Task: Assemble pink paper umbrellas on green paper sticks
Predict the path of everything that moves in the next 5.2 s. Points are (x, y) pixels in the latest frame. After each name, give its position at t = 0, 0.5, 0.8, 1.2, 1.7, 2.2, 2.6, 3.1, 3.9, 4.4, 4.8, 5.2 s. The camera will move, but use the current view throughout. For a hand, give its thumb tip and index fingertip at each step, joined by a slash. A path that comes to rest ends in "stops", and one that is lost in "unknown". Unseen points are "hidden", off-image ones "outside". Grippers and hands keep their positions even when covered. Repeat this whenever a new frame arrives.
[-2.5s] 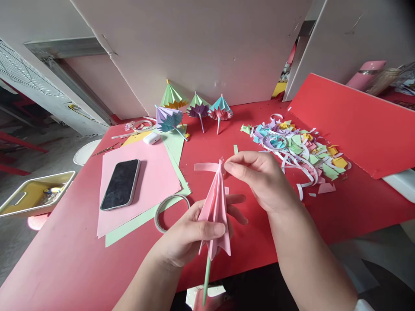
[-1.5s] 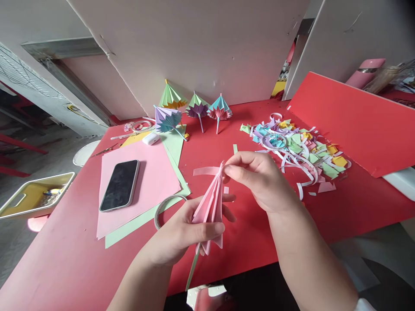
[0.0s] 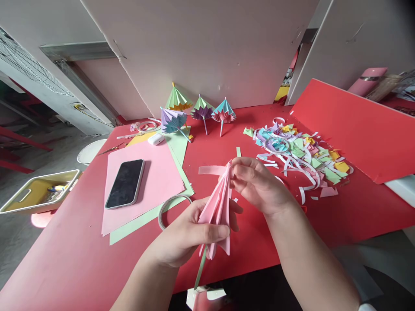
pink paper umbrella on green stick: (217, 214) (214, 212) (214, 214) (215, 212) (215, 211) (216, 209) (204, 192) (197, 189) (198, 190) (197, 189) (199, 191) (200, 195)
pink paper strip: (211, 170) (208, 165) (208, 166) (208, 167) (206, 169) (209, 168) (218, 172) (213, 163) (209, 161) (205, 158) (210, 159) (209, 159)
left hand: (230, 234)/(233, 224) (224, 223)/(230, 219) (225, 227)/(232, 221) (231, 225)/(232, 222) (234, 224)/(234, 220) (234, 217)/(231, 216) (213, 200)/(203, 207) (199, 196)/(193, 201) (205, 199)/(198, 205) (204, 195)/(196, 202) (206, 193)/(199, 196) (219, 206)/(206, 202)
right hand: (235, 167)/(229, 173) (228, 166)/(227, 167) (226, 167)/(228, 167) (225, 167)/(227, 166) (222, 165)/(221, 168) (224, 161)/(217, 166) (198, 181)/(220, 170) (216, 173)/(216, 170) (217, 158)/(218, 161) (209, 165)/(219, 145) (213, 163)/(210, 158) (213, 161)/(209, 163)

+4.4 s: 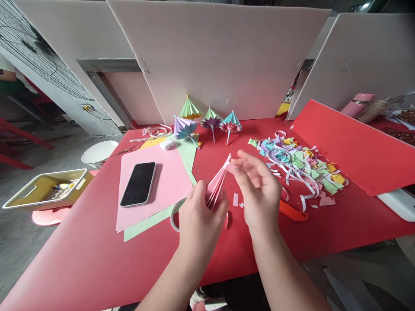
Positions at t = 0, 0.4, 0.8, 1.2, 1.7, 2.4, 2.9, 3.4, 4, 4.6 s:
pink paper umbrella on green stick: (215, 190) (218, 191) (220, 194) (221, 203) (220, 199) (227, 205) (231, 224) (233, 237) (225, 254) (240, 223)
left hand: (220, 196)/(214, 201) (222, 194)/(215, 196) (236, 204)/(223, 202) (237, 199)/(234, 204) (230, 200)/(227, 204) (241, 201)/(237, 207) (249, 222)/(238, 228) (246, 241)/(238, 244) (217, 244)/(237, 252) (260, 225)/(254, 217)
right hand: (233, 169)/(239, 154) (234, 168)/(231, 164) (234, 166)/(229, 167) (227, 172)/(222, 171) (231, 171)/(224, 171) (230, 170)/(226, 173) (230, 177)/(230, 181) (229, 184)/(233, 190) (229, 189)/(228, 192) (248, 186)/(236, 181)

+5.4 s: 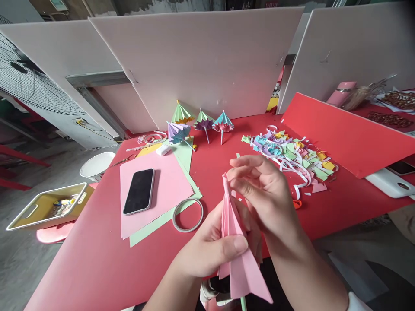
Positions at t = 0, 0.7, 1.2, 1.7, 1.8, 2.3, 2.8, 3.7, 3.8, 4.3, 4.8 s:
pink paper umbrella on green stick: (236, 242) (227, 253) (220, 213) (230, 238) (230, 247) (225, 263) (228, 269) (210, 215) (208, 218) (217, 222) (223, 260)
left hand: (248, 245)/(244, 233) (209, 211)/(242, 225) (237, 201)/(237, 208) (240, 218)/(243, 233) (241, 225)/(240, 238) (235, 251)/(228, 256) (205, 221)/(246, 225) (231, 202)/(223, 196) (233, 207)/(223, 210) (227, 206)/(230, 190) (235, 237)/(237, 249)
right hand: (230, 180)/(235, 165) (223, 190)/(228, 183) (229, 200)/(208, 202) (226, 188)/(242, 166) (224, 189)/(238, 166) (220, 200)/(224, 178) (221, 194)/(234, 181) (216, 199)/(204, 192) (214, 202)/(197, 203) (211, 190)/(221, 174) (212, 193)/(220, 178)

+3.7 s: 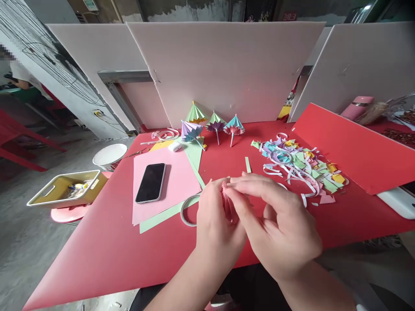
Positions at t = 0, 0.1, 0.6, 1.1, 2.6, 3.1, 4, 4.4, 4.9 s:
pink paper umbrella on green stick: (228, 207) (227, 209) (235, 213) (243, 244) (263, 183) (273, 193) (282, 209) (283, 211) (271, 211)
left hand: (244, 199)/(238, 193) (246, 204)/(238, 206) (243, 202)/(246, 188) (253, 227)/(254, 238) (247, 206)/(238, 218) (252, 222)/(245, 231) (260, 241)/(253, 239) (270, 235)/(259, 238) (260, 238)/(250, 232)
right hand: (236, 193)/(232, 184) (234, 195)/(225, 192) (233, 184)/(245, 170) (235, 186)/(242, 174) (288, 136)/(298, 131) (316, 138)/(307, 135) (304, 143)/(304, 144) (304, 145)/(307, 145) (303, 145)/(308, 138)

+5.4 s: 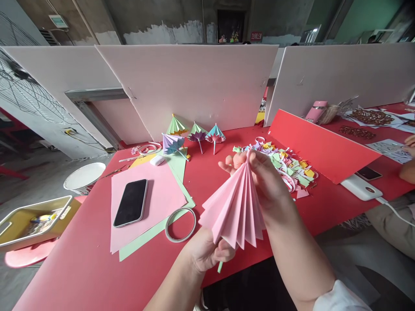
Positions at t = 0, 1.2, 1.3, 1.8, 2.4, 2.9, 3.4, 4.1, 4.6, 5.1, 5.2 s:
pink paper umbrella on green stick: (236, 207) (223, 204) (225, 210) (224, 259) (175, 258) (200, 177) (205, 179) (202, 181) stops
small pink paper scrap: hidden hidden hidden hidden (227, 211) (229, 192) (231, 183) stops
left hand: (235, 234)/(227, 238) (219, 222)/(224, 235) (221, 229)/(225, 242) (218, 276)/(215, 293) (174, 288)/(181, 292) (205, 197)/(206, 199) (213, 194)/(210, 193) (212, 199)/(211, 200) stops
right hand: (251, 153)/(245, 162) (235, 165)/(230, 167) (236, 170)/(232, 171) (237, 209)/(236, 206) (227, 242)/(218, 229) (230, 208)/(221, 202) (233, 209)/(232, 210) (232, 204)/(231, 205) (234, 182)/(233, 186) (230, 184)/(230, 185) (230, 183)/(231, 183)

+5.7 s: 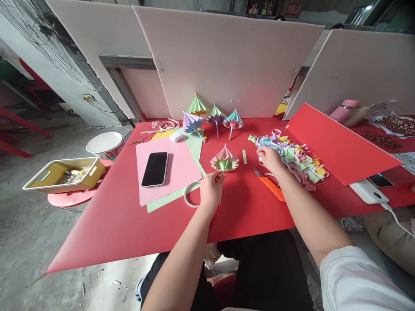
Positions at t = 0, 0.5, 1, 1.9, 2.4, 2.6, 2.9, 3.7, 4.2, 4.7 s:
pink paper umbrella on green stick: (224, 161) (215, 157) stops
white tape roll: (194, 194) (194, 194) (198, 194) (217, 199) (212, 197) (215, 198) (213, 206) (212, 204) (202, 195) (203, 196)
short green paper strip: (244, 156) (242, 158) (235, 190) (238, 203) (237, 204) (236, 206) (234, 208) (239, 203) (236, 205) (243, 211)
left hand: (223, 175)/(223, 174) (216, 172)/(215, 168) (205, 200)/(207, 198) (222, 213)/(224, 209) (223, 213)/(228, 209) (224, 213)/(229, 210) (225, 212)/(227, 211) (225, 212)/(229, 207) (213, 211)/(223, 203) (243, 209)/(243, 213)
right hand: (258, 155)/(255, 155) (242, 161)/(239, 157) (250, 190)/(239, 194) (231, 212)/(230, 212) (255, 210)/(263, 201) (242, 211)/(241, 201) (234, 212)/(230, 212) (233, 211)/(230, 202) (250, 198)/(245, 200) (252, 203)/(239, 206)

